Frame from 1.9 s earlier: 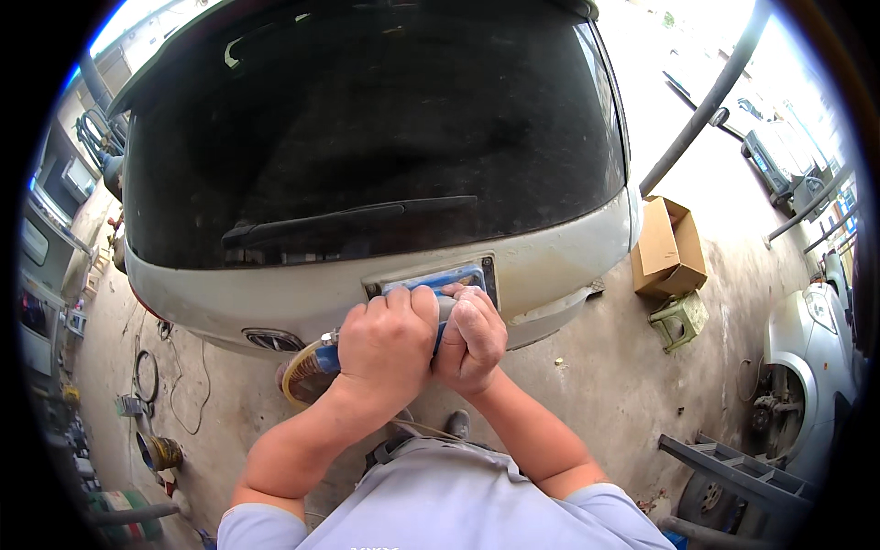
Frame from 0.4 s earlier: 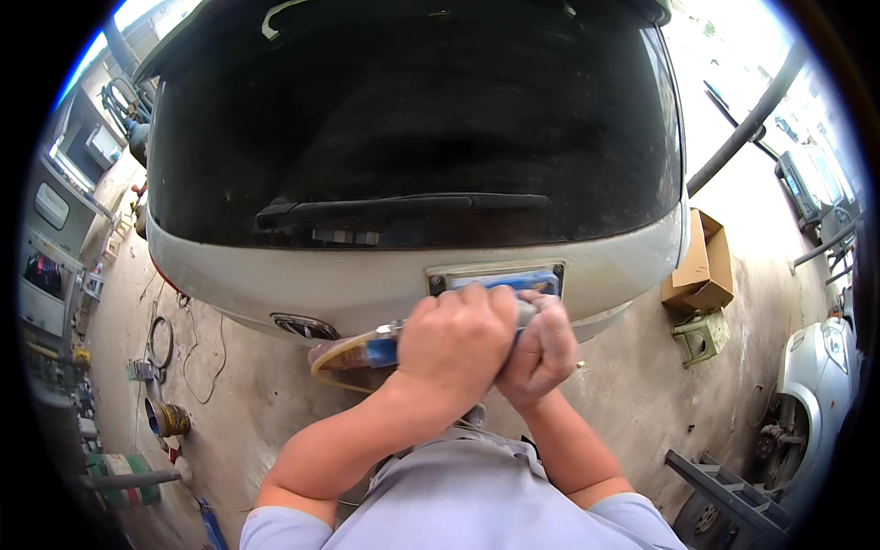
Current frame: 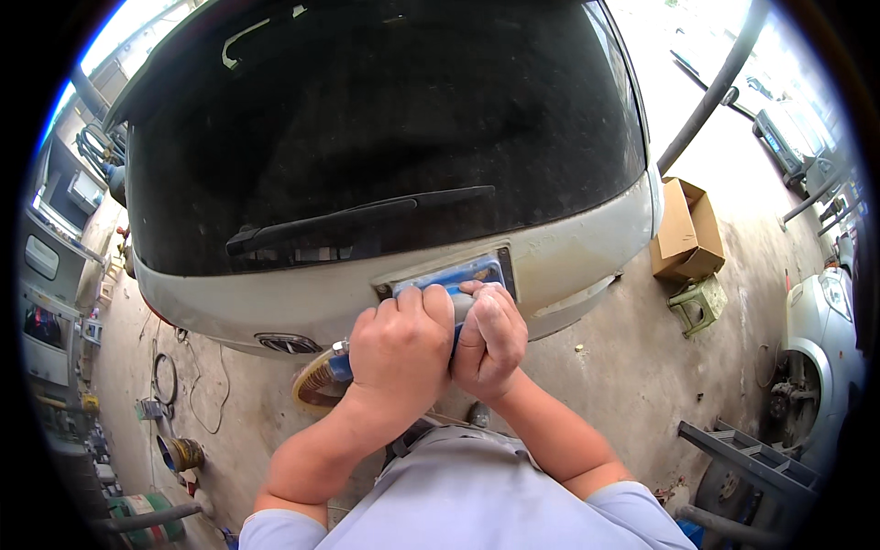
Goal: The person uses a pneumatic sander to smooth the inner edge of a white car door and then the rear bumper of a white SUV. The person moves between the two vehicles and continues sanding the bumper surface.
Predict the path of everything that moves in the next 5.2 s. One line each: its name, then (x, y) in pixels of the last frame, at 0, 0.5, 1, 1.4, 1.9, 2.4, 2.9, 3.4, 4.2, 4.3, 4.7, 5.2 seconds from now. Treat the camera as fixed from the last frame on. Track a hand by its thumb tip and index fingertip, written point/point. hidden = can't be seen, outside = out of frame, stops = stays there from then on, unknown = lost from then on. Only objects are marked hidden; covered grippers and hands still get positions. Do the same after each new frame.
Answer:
blue pneumatic sander: (447, 289) (461, 289) (473, 297) (479, 287) (478, 284) (480, 308) (539, 308) (473, 323) (467, 334) (427, 351) (432, 343) (428, 337)
left hand: (431, 332)/(428, 328) (443, 326)/(441, 311) (452, 328)/(448, 308) (461, 318)/(453, 296) (483, 309)/(474, 302) (468, 345)/(460, 344) (533, 364)/(520, 333) (469, 393)/(451, 356) (296, 346)/(291, 343) (278, 285)/(272, 279) (368, 225)/(348, 219) (367, 219)/(354, 204)
right hand: (469, 319)/(465, 317) (488, 302)/(482, 290) (492, 306)/(487, 289) (494, 293)/(495, 267) (524, 288)/(515, 286) (484, 352)/(509, 321) (564, 352)/(558, 328) (477, 372)/(516, 345) (438, 343)/(520, 352) (401, 360)/(470, 362) (409, 366)/(457, 364) (413, 370)/(456, 359)

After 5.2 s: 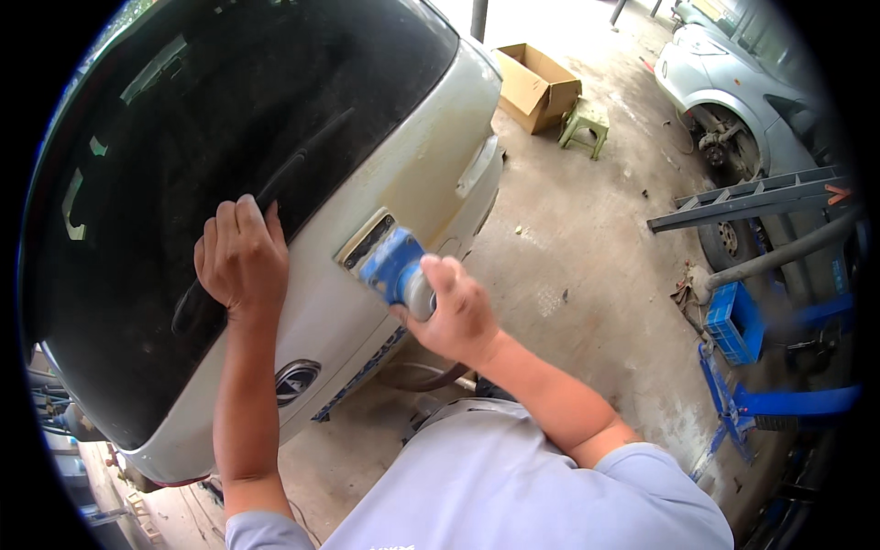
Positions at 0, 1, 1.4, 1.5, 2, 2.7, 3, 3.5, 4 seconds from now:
blue pneumatic sander: (389, 265) (413, 262) (404, 253) (410, 275) (439, 234) (449, 196) (405, 251) (418, 258) (422, 266)
left hand: (268, 206)/(249, 199) (262, 209)/(243, 198) (263, 210)/(246, 199) (264, 208)/(247, 197) (264, 206)/(246, 197) (265, 207)/(245, 199) (264, 206)/(245, 198) (262, 208)/(250, 196) (336, 195)/(351, 177)
right hand: (401, 308)/(425, 260) (415, 300)/(440, 260) (409, 290)/(438, 245) (412, 307)/(442, 264) (425, 262)/(472, 223) (431, 228)/(478, 189) (406, 281)/(451, 238) (410, 282)/(463, 247) (413, 279)/(458, 262)

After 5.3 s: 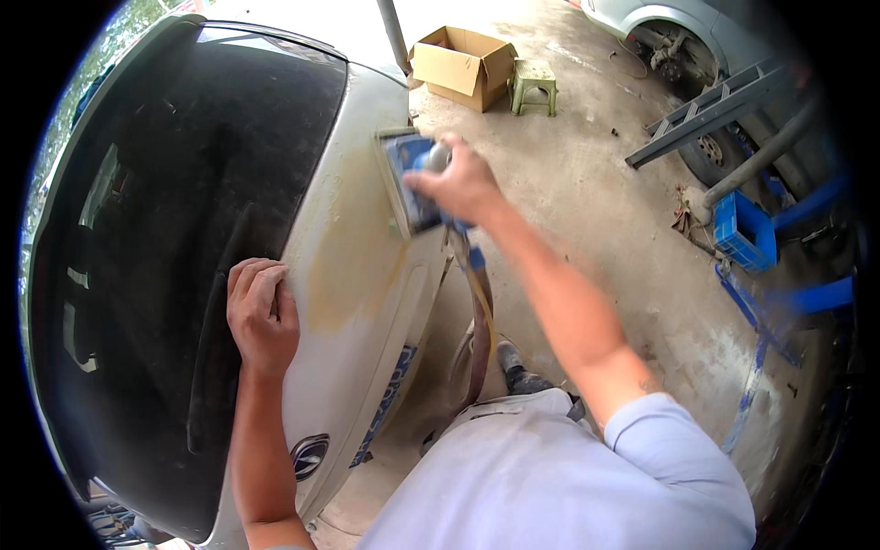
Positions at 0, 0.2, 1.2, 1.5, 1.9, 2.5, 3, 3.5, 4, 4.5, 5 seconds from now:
blue pneumatic sander: (415, 180) (391, 225) (409, 156) (380, 216) (402, 273) (408, 272) (372, 203) (394, 245) (399, 226) (350, 263) (376, 301)
left hand: (279, 282)/(283, 271) (278, 285)/(281, 274) (280, 279)/(284, 270) (274, 284)/(279, 274) (277, 282)/(282, 273) (277, 283)/(282, 271) (267, 285)/(272, 274) (255, 291)/(258, 280) (252, 289)/(260, 278) (328, 393)/(327, 384) (470, 338)/(444, 323)
right hand: (406, 184)/(443, 151) (390, 238)/(423, 188) (406, 161)/(440, 127) (384, 245)/(414, 188) (399, 292)/(436, 246) (409, 271)/(442, 245) (371, 234)/(399, 178) (387, 283)/(416, 228) (395, 254)/(422, 208) (364, 307)/(370, 256) (396, 340)/(394, 293)

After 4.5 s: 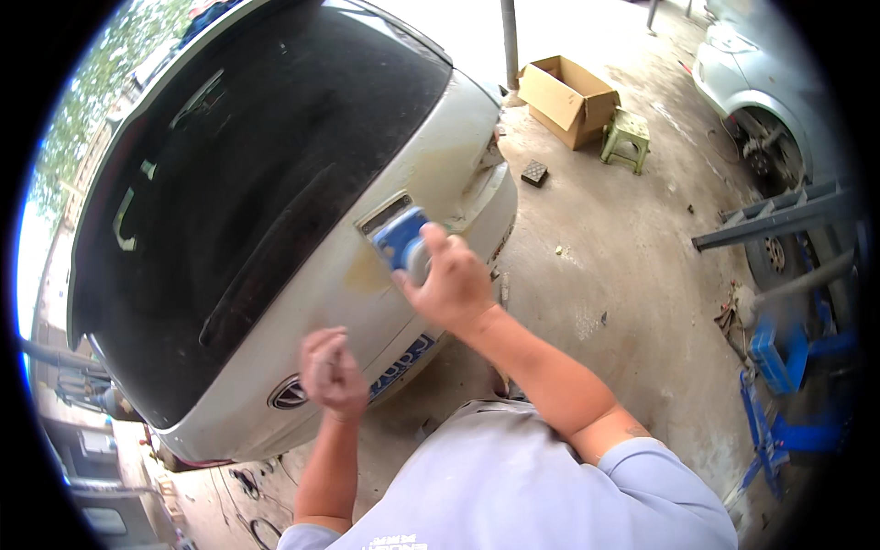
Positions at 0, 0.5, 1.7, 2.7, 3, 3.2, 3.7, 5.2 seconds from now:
blue pneumatic sander: (401, 242) (413, 283) (420, 274) (452, 204) (453, 202) (460, 176) (472, 179) (426, 192)
left hand: (341, 341)/(342, 333) (481, 346)/(465, 326) (428, 353)/(425, 350) (460, 290)/(464, 286) (455, 284)/(456, 287) (468, 256)/(464, 264) (474, 251)/(467, 256) (423, 279)/(421, 285)
right hand: (400, 283)/(420, 242) (416, 322)/(429, 280) (407, 284)/(430, 262) (454, 190)/(469, 194) (459, 189)/(466, 183) (476, 168)/(479, 162) (494, 150)/(506, 158) (430, 186)/(434, 179)

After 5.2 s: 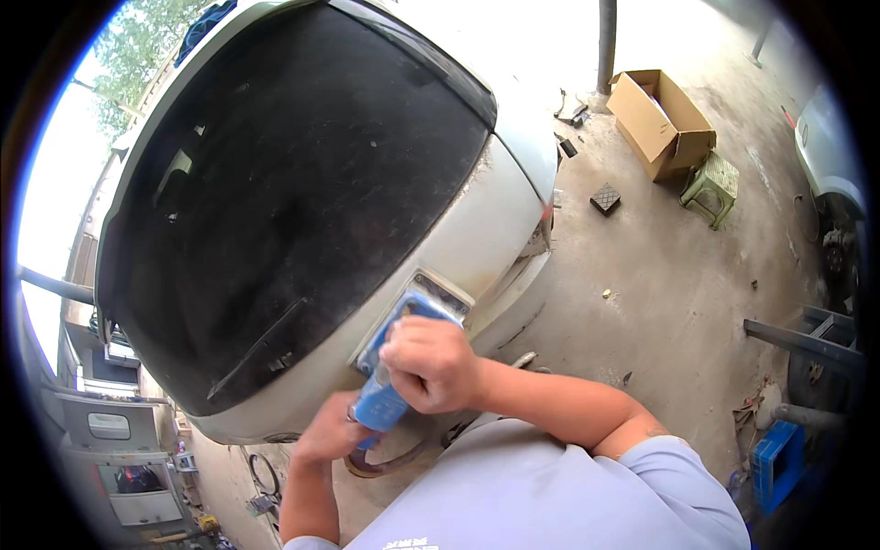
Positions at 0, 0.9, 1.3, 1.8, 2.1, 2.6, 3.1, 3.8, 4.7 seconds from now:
blue pneumatic sander: (406, 341) (434, 351) (442, 354) (440, 343) (442, 307) (439, 326) (430, 344) (449, 346) (412, 378)
left hand: (385, 427)/(385, 426) (400, 430)/(397, 429) (413, 433)/(410, 434) (412, 426)/(410, 424) (416, 388)/(410, 390) (405, 411)/(401, 406) (403, 426)/(402, 426) (436, 424)/(436, 426) (403, 442)/(403, 443)
right hand: (396, 364)/(398, 366) (432, 374)/(433, 375) (445, 375)/(451, 381) (442, 355)/(443, 359) (444, 297)/(446, 300) (433, 330)/(439, 333) (430, 370)/(438, 372) (456, 364)/(463, 371) (413, 418)/(418, 419)

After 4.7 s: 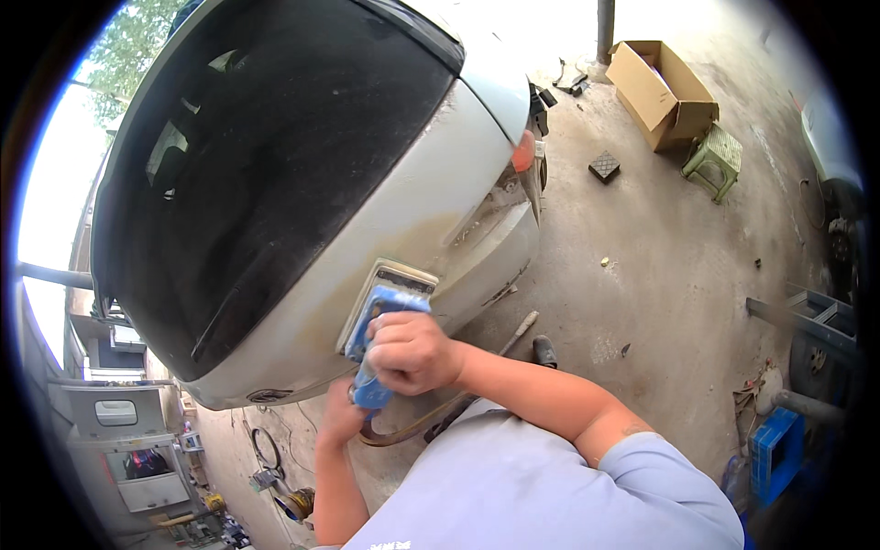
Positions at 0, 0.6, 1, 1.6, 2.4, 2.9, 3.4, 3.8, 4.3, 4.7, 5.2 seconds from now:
blue pneumatic sander: (385, 324) (401, 311) (334, 370) (337, 324) (348, 312) (370, 309) (335, 300) (328, 320) (377, 289) (331, 360) (365, 354)
left hand: (378, 395)/(379, 396) (398, 376)/(395, 375) (329, 418)/(330, 412) (332, 379)/(328, 381) (345, 377)/(344, 381) (370, 371)/(368, 377) (342, 363)/(343, 370) (322, 390)/(323, 387) (382, 355)/(384, 360) (334, 412)/(329, 410) (354, 405)/(352, 401)
right hand: (378, 362)/(383, 362) (415, 319)/(422, 327) (323, 401)/(330, 408) (343, 303)/(348, 313) (351, 298)/(353, 312) (380, 290)/(393, 309) (341, 285)/(345, 301) (329, 322)/(332, 336) (397, 260)/(404, 282) (322, 387)/(321, 393) (366, 371)/(371, 381)

